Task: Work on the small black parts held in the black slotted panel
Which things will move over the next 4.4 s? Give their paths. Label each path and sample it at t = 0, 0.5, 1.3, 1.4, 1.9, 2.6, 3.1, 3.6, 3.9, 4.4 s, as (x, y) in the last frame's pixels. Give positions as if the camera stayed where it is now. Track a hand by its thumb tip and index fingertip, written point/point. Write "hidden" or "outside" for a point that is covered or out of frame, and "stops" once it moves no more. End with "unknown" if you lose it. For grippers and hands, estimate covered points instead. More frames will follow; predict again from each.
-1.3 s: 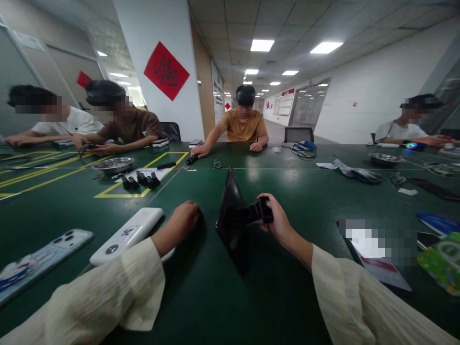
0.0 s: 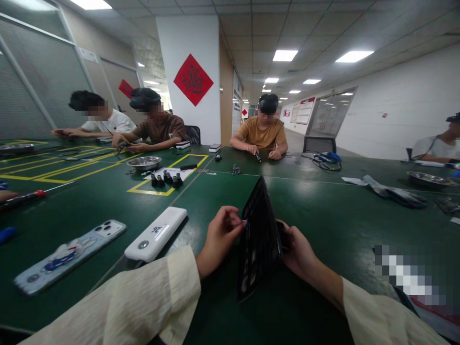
left hand: (244, 225)/(238, 215) (244, 229)/(242, 219) (246, 229)/(243, 221) (246, 230)/(244, 222) (245, 232)/(245, 222) (246, 231)/(241, 215) (248, 229)/(240, 220) (248, 231)/(248, 237) (250, 232)/(249, 241) (251, 233)/(252, 244)

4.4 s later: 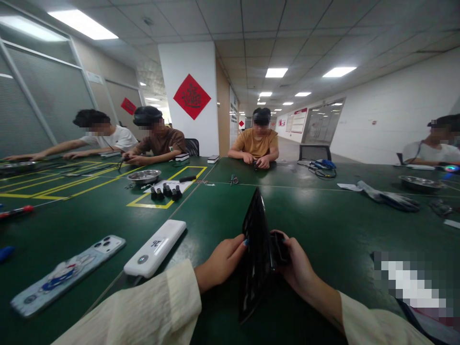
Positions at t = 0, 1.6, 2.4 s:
right hand: (281, 241)/(272, 235) (280, 230)/(276, 220) (276, 245)/(275, 234)

